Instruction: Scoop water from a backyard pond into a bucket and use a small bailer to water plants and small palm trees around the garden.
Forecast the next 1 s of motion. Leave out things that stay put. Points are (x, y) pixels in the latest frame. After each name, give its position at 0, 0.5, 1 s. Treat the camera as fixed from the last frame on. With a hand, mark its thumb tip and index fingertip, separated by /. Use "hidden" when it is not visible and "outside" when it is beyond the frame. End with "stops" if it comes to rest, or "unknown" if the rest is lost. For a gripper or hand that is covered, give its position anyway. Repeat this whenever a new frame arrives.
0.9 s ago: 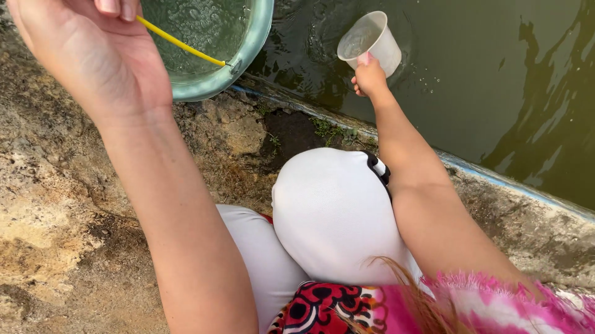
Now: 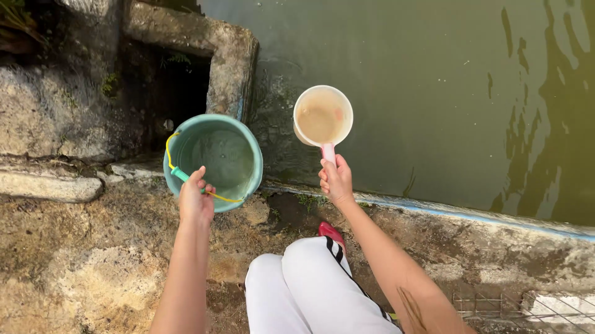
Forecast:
green plastic bucket with yellow handle: (214, 162) (249, 208) (297, 269)
white plastic bailer with pink handle: (323, 117) (505, 212) outside
right hand: (323, 160)/(328, 164) (495, 325)/(494, 307) outside

